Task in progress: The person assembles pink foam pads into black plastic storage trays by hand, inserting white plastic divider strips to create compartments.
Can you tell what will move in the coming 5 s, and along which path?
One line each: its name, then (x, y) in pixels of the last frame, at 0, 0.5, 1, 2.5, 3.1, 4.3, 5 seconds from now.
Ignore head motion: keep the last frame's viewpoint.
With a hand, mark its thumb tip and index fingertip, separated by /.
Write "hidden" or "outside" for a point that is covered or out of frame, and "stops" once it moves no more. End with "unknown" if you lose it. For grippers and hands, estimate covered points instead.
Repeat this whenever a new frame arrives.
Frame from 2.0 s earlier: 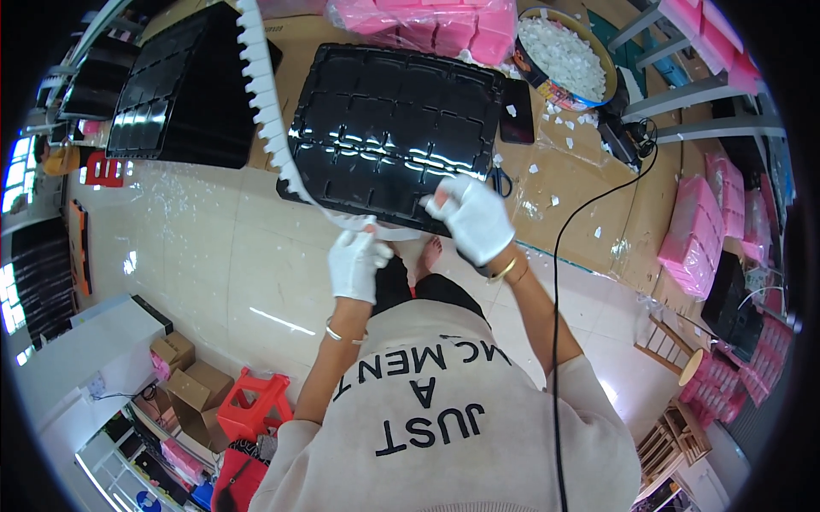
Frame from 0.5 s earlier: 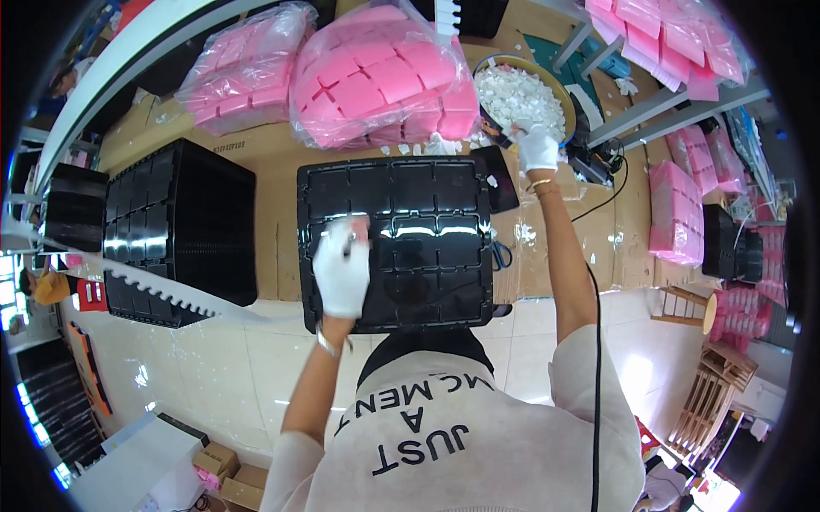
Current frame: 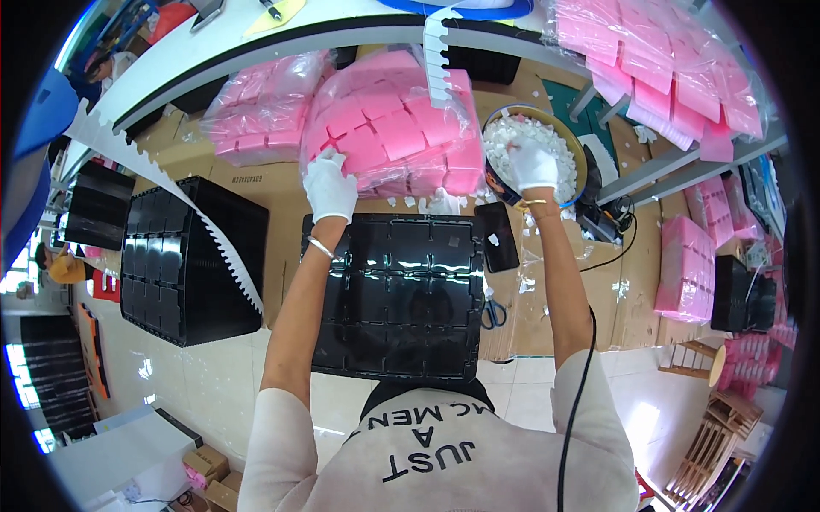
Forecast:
pink foam pad sheet: hidden (381, 134) (401, 134) (389, 289) stops
left hand: (351, 173)/(343, 154) (360, 171)/(347, 152) (386, 176)/(359, 129) (365, 344)/(361, 343) (368, 288)/(352, 256) (358, 367)/(362, 335) (353, 366)/(355, 348)
right hand: (514, 150)/(511, 145) (450, 122)/(449, 123) (451, 110)/(455, 110) (459, 337)/(459, 333) (413, 293)/(430, 261) (429, 369)/(452, 342) (449, 375)/(449, 361)

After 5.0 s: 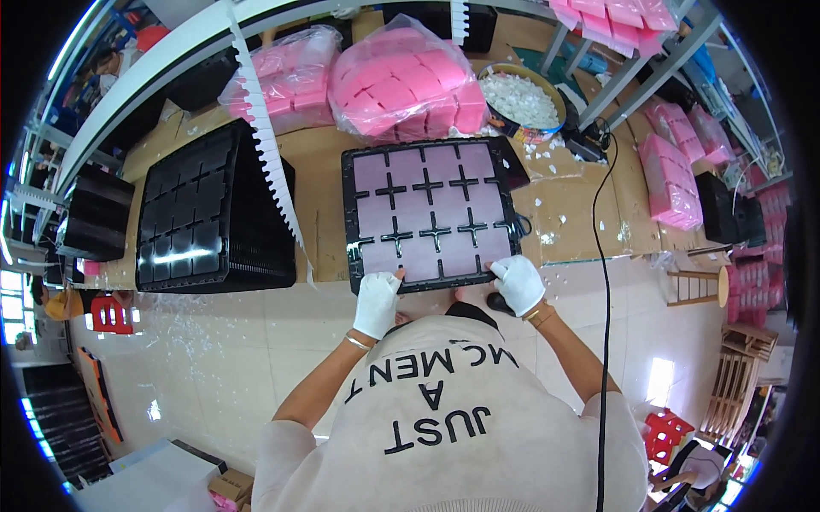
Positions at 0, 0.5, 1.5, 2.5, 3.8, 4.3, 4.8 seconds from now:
black plastic tray: (430, 212) (432, 211) (123, 250) (190, 216) stops
long white notched strip: (263, 128) (263, 128) (263, 128) (262, 135) (249, 197) (329, 174) (245, 198)
left hand: (401, 297)/(403, 272) (400, 294)/(405, 278) (159, 320)/(166, 305) (264, 300)/(240, 290) (349, 275)/(349, 273) (352, 318)/(349, 323) (354, 303)/(351, 304)
right hand: (496, 285)/(493, 268) (501, 283)/(496, 272) (359, 98)/(352, 80) (294, 184)/(280, 178) (378, 253)/(379, 254) (370, 164)/(375, 164) (372, 165)/(374, 164)

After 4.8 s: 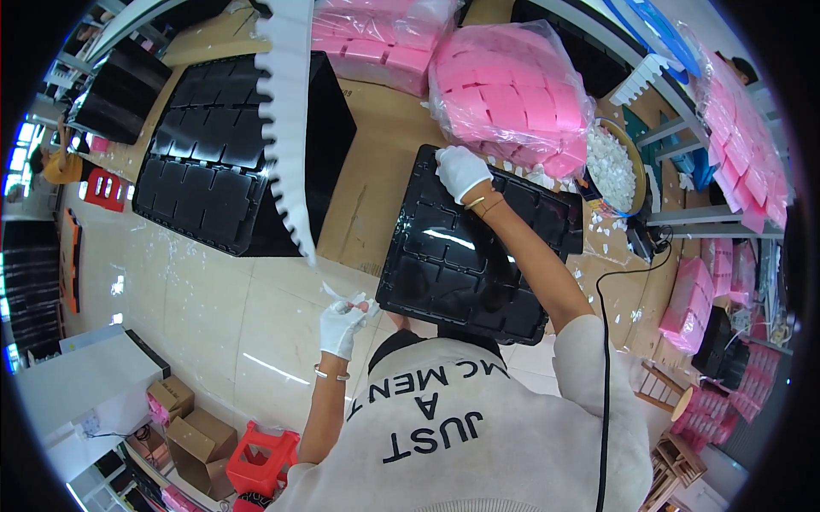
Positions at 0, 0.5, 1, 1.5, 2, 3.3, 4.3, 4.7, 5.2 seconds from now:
long white notched strip: (288, 147) (428, 131) (334, 177) (409, 207) (470, 233) (375, 221) (295, 233) (330, 247) (450, 257)
left hand: (367, 302)/(363, 300) (386, 287)/(378, 292) (384, 293)/(377, 297) (374, 307)/(369, 313) (379, 320)/(372, 321) (411, 326)/(412, 321) (422, 344)/(416, 345) (463, 341)/(455, 331) (492, 349)/(489, 341)
right hand: (443, 164)/(444, 163) (444, 160)/(446, 157) (408, 302)/(408, 295) (413, 300)/(413, 301) (416, 279)/(420, 274) (425, 329)/(428, 320) (519, 314)/(522, 312) (515, 323)/(516, 322) (508, 349)/(507, 344)

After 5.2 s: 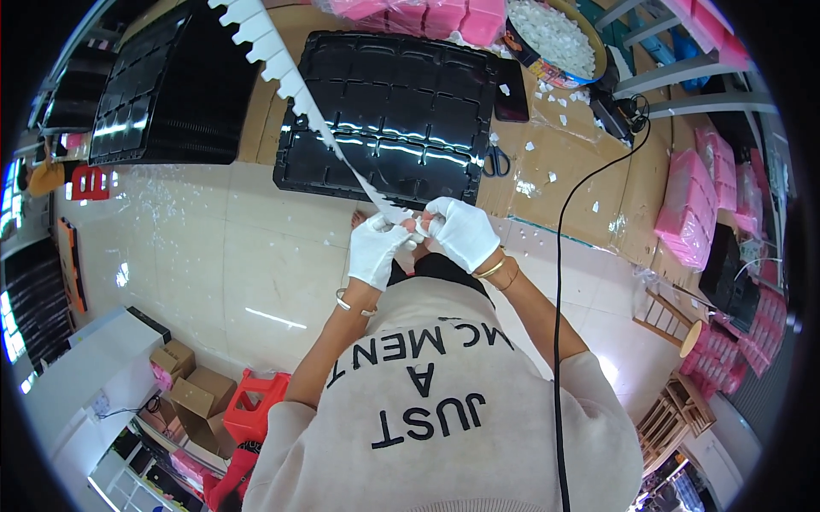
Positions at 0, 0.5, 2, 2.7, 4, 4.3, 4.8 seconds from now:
long white notched strip: (302, 102) (186, 110) outside stops
left hand: (409, 224)/(408, 216) (382, 200)/(384, 203) (317, 36)/(321, 29) (322, 40)/(328, 33) outside (344, 3)/(341, 2) outside
right hand: (426, 220)/(428, 217) (428, 191)/(428, 190) (481, 72)/(480, 74) (472, 80)/(480, 80) outside outside (502, 1)/(502, 6)

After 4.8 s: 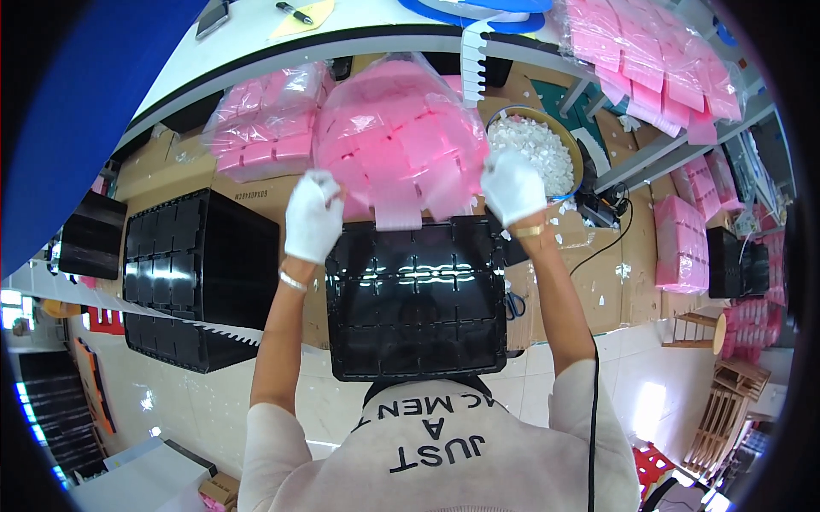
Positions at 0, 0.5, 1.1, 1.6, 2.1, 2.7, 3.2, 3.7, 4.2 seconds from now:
black plastic tray: (416, 297) (416, 297) (416, 297) (416, 297) (416, 297) (416, 297) (414, 297) (417, 359) (130, 329)
pink foam pad sheet: (407, 173) (415, 287) (416, 301) (413, 297) (414, 293) (415, 297) (413, 295) (412, 348) hidden
left hand: (342, 195)/(339, 195) (354, 321)/(356, 318) (353, 336)/(356, 333) (384, 277)/(367, 251) (371, 253)/(347, 229) (393, 370)/(374, 340) (406, 382)/(370, 354) (308, 386)/(313, 382) (160, 393)/(168, 389)
right hand: (490, 167)/(490, 170) (482, 323)/(482, 322) (487, 331)/(485, 327) (435, 279)/(450, 247) (448, 251)/(467, 222) (467, 377)/(464, 348) (473, 368)/(464, 358) (503, 408)/(493, 418) (324, 203)/(304, 179)

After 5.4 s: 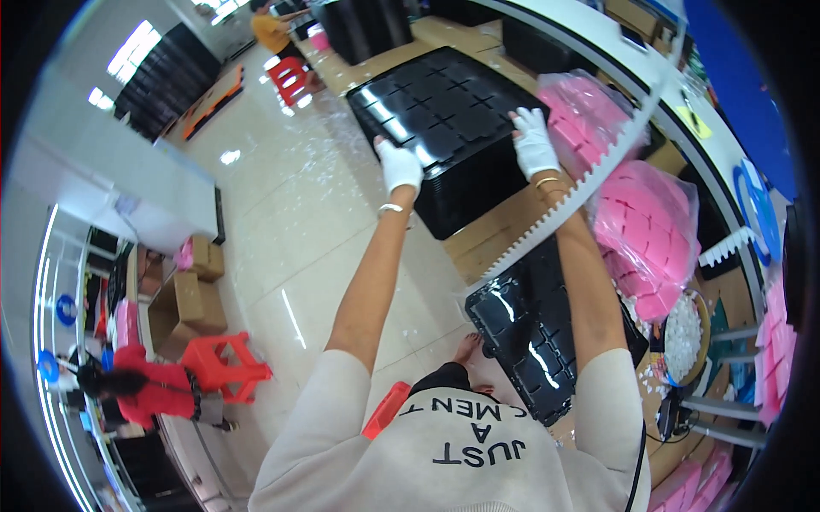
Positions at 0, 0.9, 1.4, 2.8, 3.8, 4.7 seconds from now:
long white notched strip: (583, 189) (588, 263) (536, 247) (612, 258) (526, 249) (543, 268)
left hand: (395, 151)/(378, 140) (479, 338)/(492, 326) (508, 336)/(509, 330) (468, 322)/(461, 323) (479, 325)/(473, 326) (445, 319)/(440, 322)
right hand: (512, 129)/(507, 112) (534, 294)/(512, 307) (526, 329)/(521, 328) (569, 246)/(571, 246) (493, 329)/(495, 322) (491, 309)/(499, 310)

